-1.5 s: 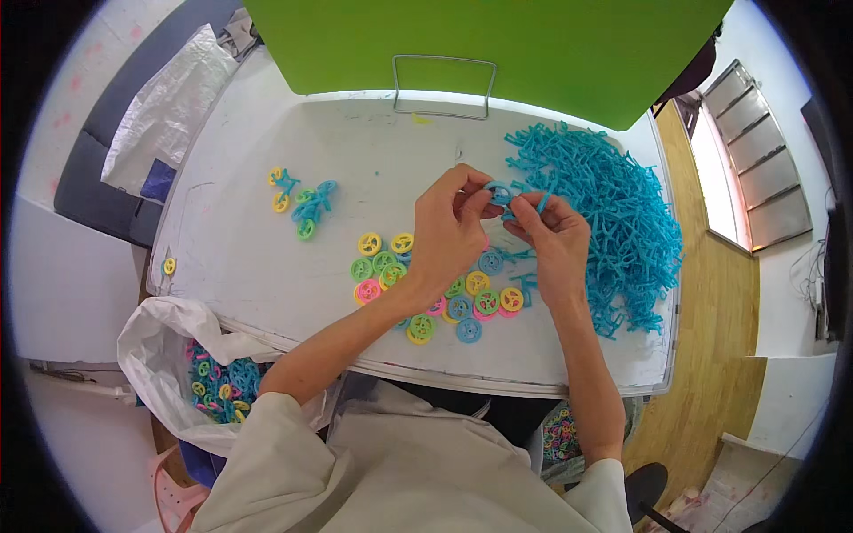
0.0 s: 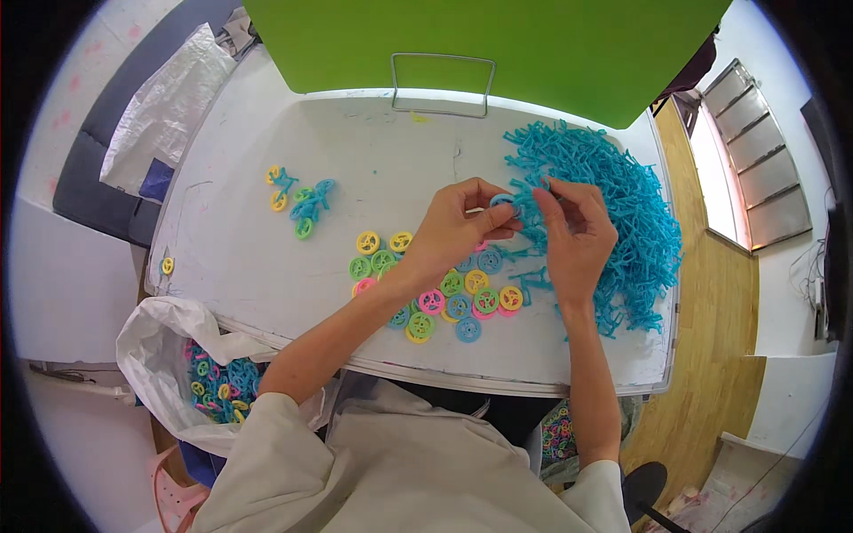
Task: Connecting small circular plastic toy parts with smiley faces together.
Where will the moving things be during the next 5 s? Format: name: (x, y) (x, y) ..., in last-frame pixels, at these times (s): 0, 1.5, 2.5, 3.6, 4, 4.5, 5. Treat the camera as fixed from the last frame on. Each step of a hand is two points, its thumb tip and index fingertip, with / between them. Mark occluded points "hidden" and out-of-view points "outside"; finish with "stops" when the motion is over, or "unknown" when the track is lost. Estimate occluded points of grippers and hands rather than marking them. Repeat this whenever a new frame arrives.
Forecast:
blue plastic wheel: (504, 205) (492, 191) (498, 193) (492, 207) (487, 205) (490, 201) (493, 200)
teal plastic frame with blue wheel: (536, 200) (526, 193) (523, 205) (515, 216) (508, 216) (509, 213) (514, 206)
left hand: (510, 205)/(511, 206) (491, 183)/(487, 186) (490, 190)/(497, 178) (486, 199)/(499, 190) (473, 199)/(492, 187) (476, 195)/(490, 186) (483, 195)/(494, 187)
right hand: (547, 193)/(550, 181) (523, 195)/(519, 184) (514, 204)/(514, 194) (510, 209)/(508, 204) (503, 211)/(503, 207) (501, 210)/(504, 201) (506, 203)/(505, 200)

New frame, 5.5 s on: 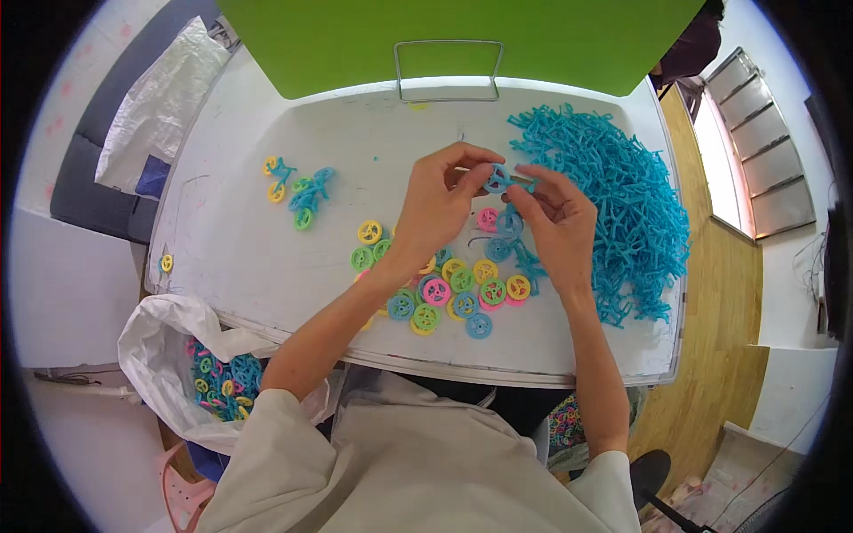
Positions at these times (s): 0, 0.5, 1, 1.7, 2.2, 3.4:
blue plastic wheel: (497, 179) (383, 111) hidden hidden hidden hidden
teal plastic frame with blue wheel: (518, 191) (383, 139) (285, 210) stops
pink plastic wheel: (450, 228) (450, 228) (450, 228) (507, 173) (497, 180) (494, 177)
teal plastic frame: hidden hidden (523, 238) (529, 187) (519, 195) (522, 191)
left hand: (486, 170)/(498, 163) (380, 97)/(395, 103) (381, 183)/(384, 175) (505, 158)/(509, 166) (497, 164)/(501, 181) (496, 167)/(496, 182)
right hand: (512, 195)/(517, 175) (562, 181)/(566, 164) (527, 243)/(529, 220) (527, 192)/(529, 182) (530, 196)/(528, 182) (512, 200)/(517, 183)

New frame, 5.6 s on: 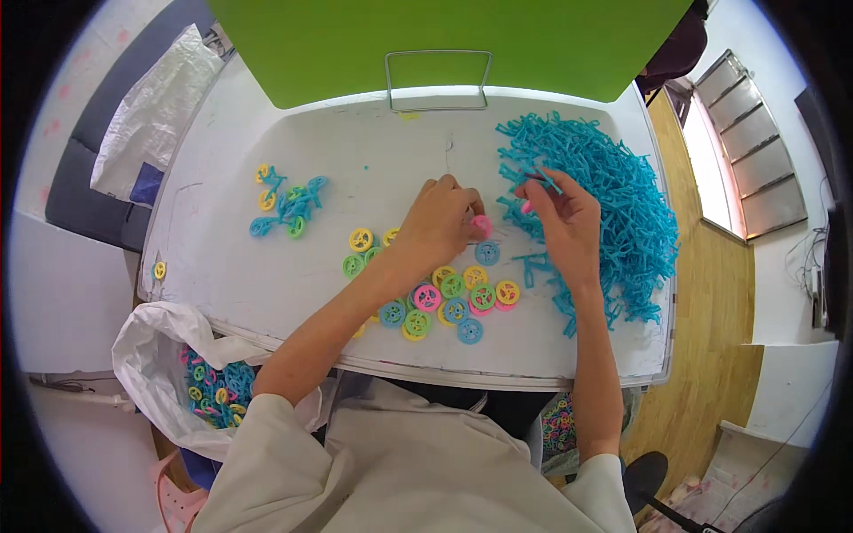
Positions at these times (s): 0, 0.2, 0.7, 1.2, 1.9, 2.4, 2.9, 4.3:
pink plastic wheel: (526, 207) hidden hidden hidden (517, 222) (434, 192) (368, 173) (287, 212)
pink plastic wheel: (480, 225) (472, 176) (489, 184) (483, 187) (499, 182) (497, 184) (339, 135) (277, 184)
teal plastic frame: (544, 183) (539, 190) (521, 200) (512, 202) (524, 193) (526, 191) (370, 146) (295, 193)
yellow plastic wheel: (391, 237) (391, 237) (391, 237) (391, 237) (391, 237) (391, 237) (391, 237) (489, 183)
left hand: (477, 214)/(477, 201) (481, 185)/(481, 178) (487, 176)/(496, 182) (480, 181)/(490, 183) (489, 177)/(505, 176) (490, 182)/(500, 172) (347, 142)/(339, 144) (483, 172)/(486, 180)
right hand: (522, 193)/(521, 176) (521, 197)/(525, 184) (511, 206)/(512, 193) (504, 211)/(504, 202) (516, 196)/(507, 197) (520, 196)/(520, 193) (524, 218)/(529, 193) (518, 208)/(516, 189)

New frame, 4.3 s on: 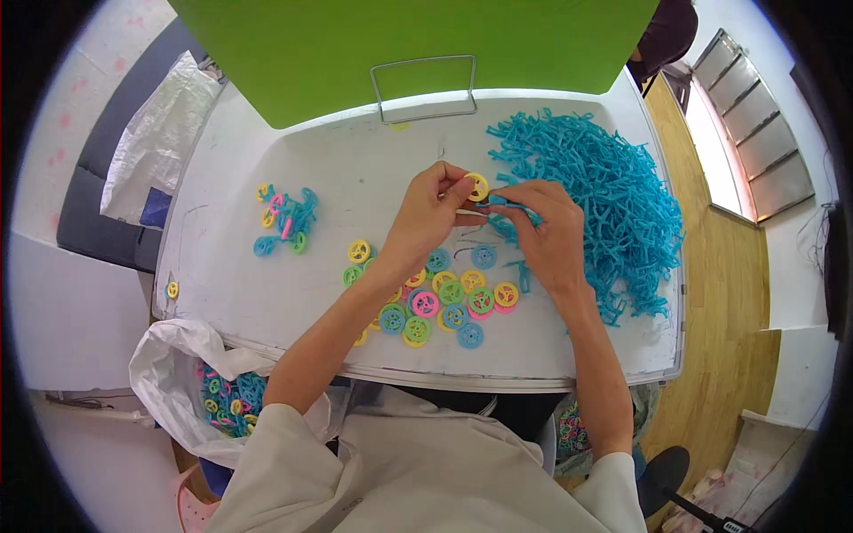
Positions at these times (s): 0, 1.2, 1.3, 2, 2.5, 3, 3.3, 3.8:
yellow plastic wheel: (476, 187) (485, 186) (483, 187) (499, 190) hidden hidden hidden hidden
yellow plastic wheel: (360, 251) (360, 251) (360, 251) (360, 251) (364, 243) (472, 181) (479, 186) (482, 186)
teal plastic frame: (500, 201) (511, 193) (509, 194) (522, 174) (541, 192) (529, 208) (530, 209) (521, 204)
left hand: (471, 176)/(475, 184) (476, 180)/(485, 173) (477, 182)/(484, 175) (491, 201)/(498, 186) (364, 249)/(363, 233) (469, 173)/(475, 173) (475, 181)/(483, 177) (475, 184)/(482, 183)
right hand: (510, 209)/(505, 190) (499, 200)/(503, 179) (497, 203)/(502, 182) (527, 177)/(520, 153) (517, 183)/(505, 180) (495, 199)/(497, 206) (495, 201)/(501, 205) (496, 204)/(503, 202)

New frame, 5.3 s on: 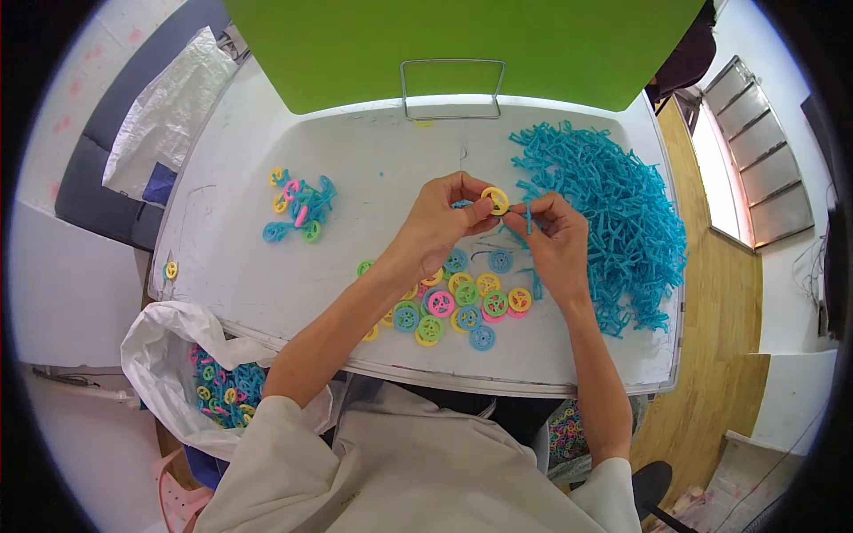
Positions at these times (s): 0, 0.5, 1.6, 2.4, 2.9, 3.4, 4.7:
yellow plastic wheel: hidden (522, 249) (501, 249) (412, 181) (356, 181) stops
yellow plastic wheel: (494, 201) (505, 198) (502, 198) (404, 134) (320, 184) stops
teal plastic frame: (525, 217) (529, 216) (516, 221) (419, 151) (342, 191) stops
blue plastic wheel: (459, 209) (459, 209) (459, 209) (459, 209) (461, 208) (486, 198) (496, 209)
teal plastic frame: hidden hidden hidden hidden (525, 229) (534, 203) (529, 210)
left hand: (493, 200)/(494, 198) (499, 199)/(500, 189) (490, 195)/(496, 185) (396, 126)/(408, 129) (450, 196)/(447, 183) (487, 187)/(486, 191) (494, 200)/(492, 199)
right hand: (511, 217)/(519, 215) (519, 205)/(518, 189) (513, 212)/(513, 206) (539, 227)/(539, 201) (526, 239)/(527, 210) (552, 190)/(543, 189) (507, 225)/(508, 206)

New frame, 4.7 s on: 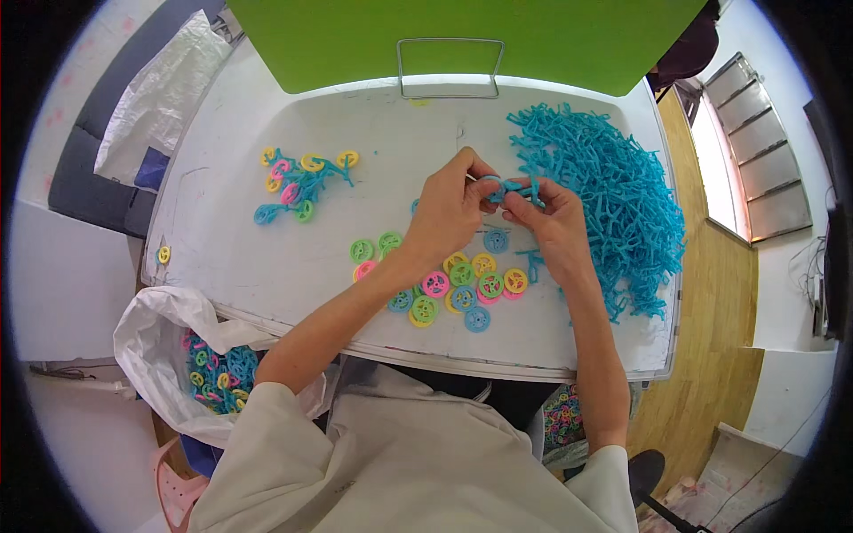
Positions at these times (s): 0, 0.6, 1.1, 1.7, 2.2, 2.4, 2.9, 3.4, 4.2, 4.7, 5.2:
blue plastic wheel: (492, 188) (500, 182) (499, 181) (490, 174) (515, 178) hidden hidden hidden (495, 173) stops
teal plastic frame: (525, 191) (526, 187) (524, 184) (521, 168) (535, 165) (534, 168) (532, 170) (533, 186) (529, 181) (521, 186) (518, 179)
left hand: (490, 179)/(488, 179) (492, 172)/(499, 168) (491, 173)/(498, 167) (480, 163)/(490, 158) (500, 182)/(509, 170) (503, 188)/(515, 176) (503, 181)/(512, 170) (510, 196)/(521, 177) (494, 167)/(495, 168) (486, 170)/(487, 175) (486, 171)/(486, 168)
right hand: (502, 204)/(504, 186) (511, 190)/(514, 174) (511, 191)/(520, 171) (542, 176)/(529, 163) (545, 172)/(541, 156) (547, 170)/(540, 155) (538, 175)/(533, 171) (547, 169)/(537, 151) (522, 191)/(521, 167) (509, 190)/(506, 175) (513, 192)/(519, 162)

